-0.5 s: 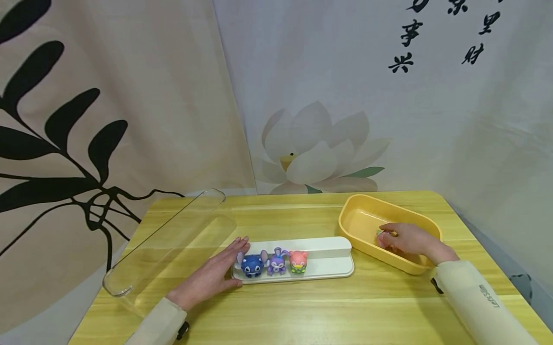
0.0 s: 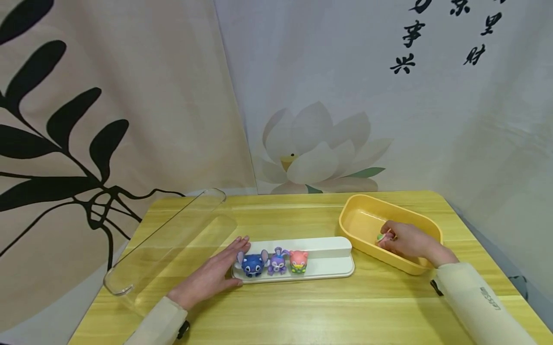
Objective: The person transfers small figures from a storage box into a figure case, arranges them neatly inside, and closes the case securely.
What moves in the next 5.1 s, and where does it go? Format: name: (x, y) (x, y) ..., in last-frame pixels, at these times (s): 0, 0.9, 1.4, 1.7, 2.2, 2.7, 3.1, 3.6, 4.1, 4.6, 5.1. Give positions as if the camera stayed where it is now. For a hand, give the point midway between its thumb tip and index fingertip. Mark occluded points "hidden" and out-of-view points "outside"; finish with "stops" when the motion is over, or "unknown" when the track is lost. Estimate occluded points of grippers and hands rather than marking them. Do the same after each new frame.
pink figure with white and green hat: (386, 238) (393, 230) (390, 231) (386, 230) (376, 234) (364, 240) (351, 246) (341, 250) (333, 254) (327, 259) (323, 259)
right hand: (376, 240) (384, 230) (383, 230) (378, 228) (368, 236) (355, 240) (344, 246) (334, 249) (326, 254) (321, 259) (315, 260)

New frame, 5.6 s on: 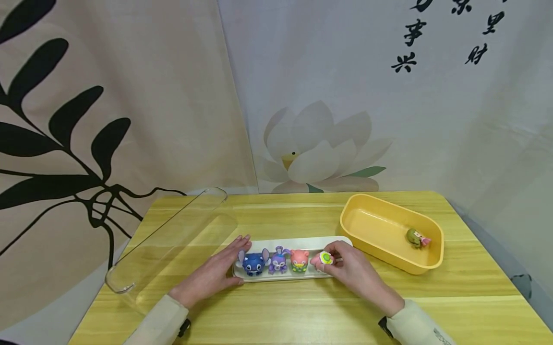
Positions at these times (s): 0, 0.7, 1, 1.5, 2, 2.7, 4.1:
right hand: (315, 261) (315, 260) (315, 260) (321, 254) (349, 239) (381, 225) (388, 227)

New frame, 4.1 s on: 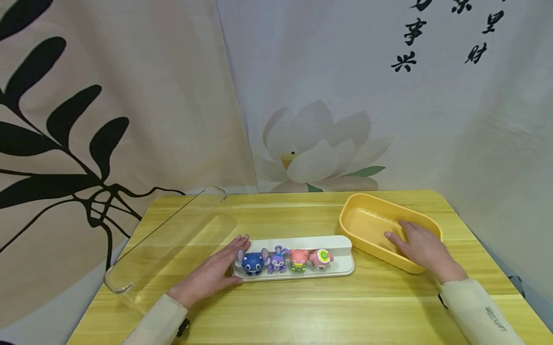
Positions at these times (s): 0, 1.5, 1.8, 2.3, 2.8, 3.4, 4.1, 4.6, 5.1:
olive green and pink figure: hidden hidden (403, 235) (401, 240) (401, 235) (400, 232) (390, 234) (377, 240) (366, 244)
right hand: (387, 227) (392, 231) (392, 234) (392, 235) (391, 232) (390, 225) (381, 227) (366, 236) (356, 241)

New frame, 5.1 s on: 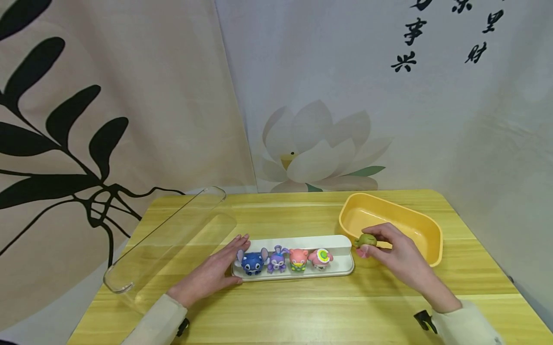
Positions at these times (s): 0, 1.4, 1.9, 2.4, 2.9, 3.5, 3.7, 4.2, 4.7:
olive green and pink figure: (365, 244) (345, 259) stops
right hand: (355, 241) (337, 257) (334, 258) (335, 257) (346, 244) (346, 239) (343, 237) (337, 231) (317, 227)

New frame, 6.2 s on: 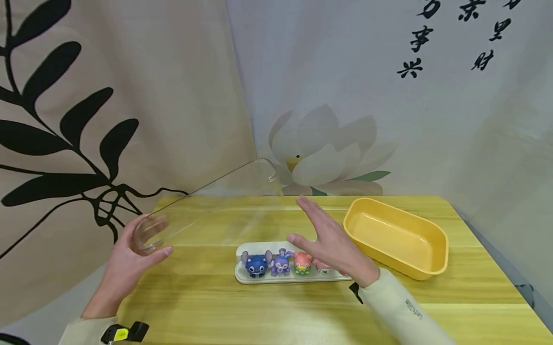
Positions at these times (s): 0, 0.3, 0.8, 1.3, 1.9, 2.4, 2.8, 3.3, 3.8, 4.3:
clear plastic case cover: (211, 217) (223, 208) (248, 204) (270, 213) (285, 221) (298, 232) (300, 236) (300, 240) (298, 242) (298, 244)
left hand: (161, 229) (170, 223) (188, 216) (209, 214) (223, 217) (235, 226) (239, 229) (241, 231) stops
right hand: (287, 217) (294, 203) (309, 193) (328, 202) (343, 212) (352, 229) (353, 234) (351, 240) (348, 243) (346, 241)

